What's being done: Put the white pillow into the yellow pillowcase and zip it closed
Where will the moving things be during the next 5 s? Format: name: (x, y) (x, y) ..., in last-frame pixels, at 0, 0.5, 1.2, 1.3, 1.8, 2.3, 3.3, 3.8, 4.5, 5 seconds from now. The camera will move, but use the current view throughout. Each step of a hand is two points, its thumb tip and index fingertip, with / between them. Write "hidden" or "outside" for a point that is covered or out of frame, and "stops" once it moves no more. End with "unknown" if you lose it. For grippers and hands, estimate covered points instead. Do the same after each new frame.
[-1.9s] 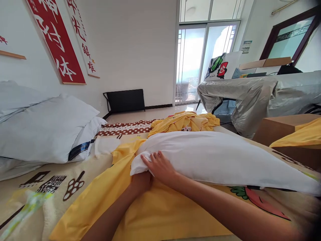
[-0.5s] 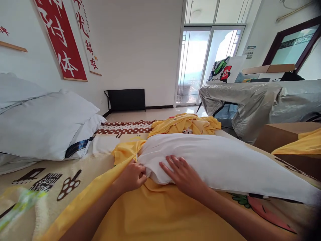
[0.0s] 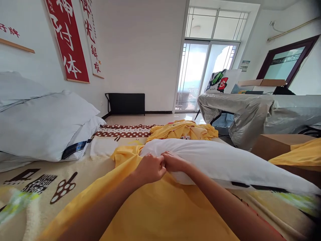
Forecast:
white pillow: (216, 163) (216, 173) (208, 169) (210, 170) (215, 169) (220, 169) (219, 174) (218, 176) (215, 175) (218, 174)
yellow pillowcase: (145, 204) (141, 202) (129, 182) (129, 186) (122, 195) (119, 200) (126, 186) (127, 193) (129, 171) (127, 164)
left hand: (162, 170)/(160, 172) (155, 177)/(154, 179) (154, 179)/(148, 181) (146, 165)/(146, 164) (136, 147)/(137, 147) (135, 138)/(136, 138) (177, 138)/(177, 141) (149, 144)/(148, 146) (159, 156)/(160, 158) (171, 149)/(170, 154)
right hand: (166, 168)/(161, 170) (161, 182)/(159, 183) (159, 145)/(162, 143) (160, 146)/(163, 143) (163, 160)/(159, 152) (161, 166)/(157, 163) unknown

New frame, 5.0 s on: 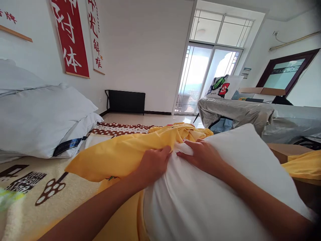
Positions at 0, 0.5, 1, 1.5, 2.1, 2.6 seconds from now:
white pillow: (216, 184) (206, 169) (210, 170) (212, 169) (204, 176) (206, 172)
yellow pillowcase: (120, 167) (145, 185) (143, 173) (147, 173) (137, 174) (148, 172)
left hand: (168, 155)/(167, 159) (156, 162)/(159, 157) (164, 177)/(164, 173) (175, 174)/(174, 174) (126, 156)/(126, 154) (99, 164)/(101, 165)
right hand: (176, 153)/(183, 150) (182, 154)/(182, 146) (184, 175)/(171, 167) (163, 150)/(157, 146) (163, 186)/(162, 186) (166, 162)/(166, 161)

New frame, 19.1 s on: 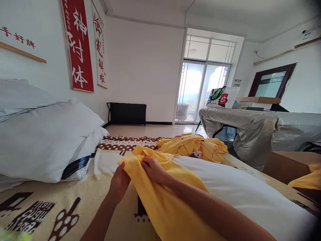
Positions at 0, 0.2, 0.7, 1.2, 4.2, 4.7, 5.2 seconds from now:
white pillow: (228, 189) (228, 189) (228, 189) (228, 189) (208, 181) (204, 169) (210, 167)
yellow pillowcase: (166, 197) (166, 197) (166, 197) (165, 193) (147, 183) (163, 183) (167, 179)
left hand: (126, 162)/(135, 161) (131, 174)/(136, 168) (139, 177)/(142, 176) (141, 192)/(147, 189) unknown
right hand: (141, 163)/(145, 169) (144, 162)/(147, 167) (144, 175)/(143, 176) (145, 144)/(145, 143) (166, 187)/(162, 185) (197, 182)/(195, 183) (177, 155)/(177, 156)

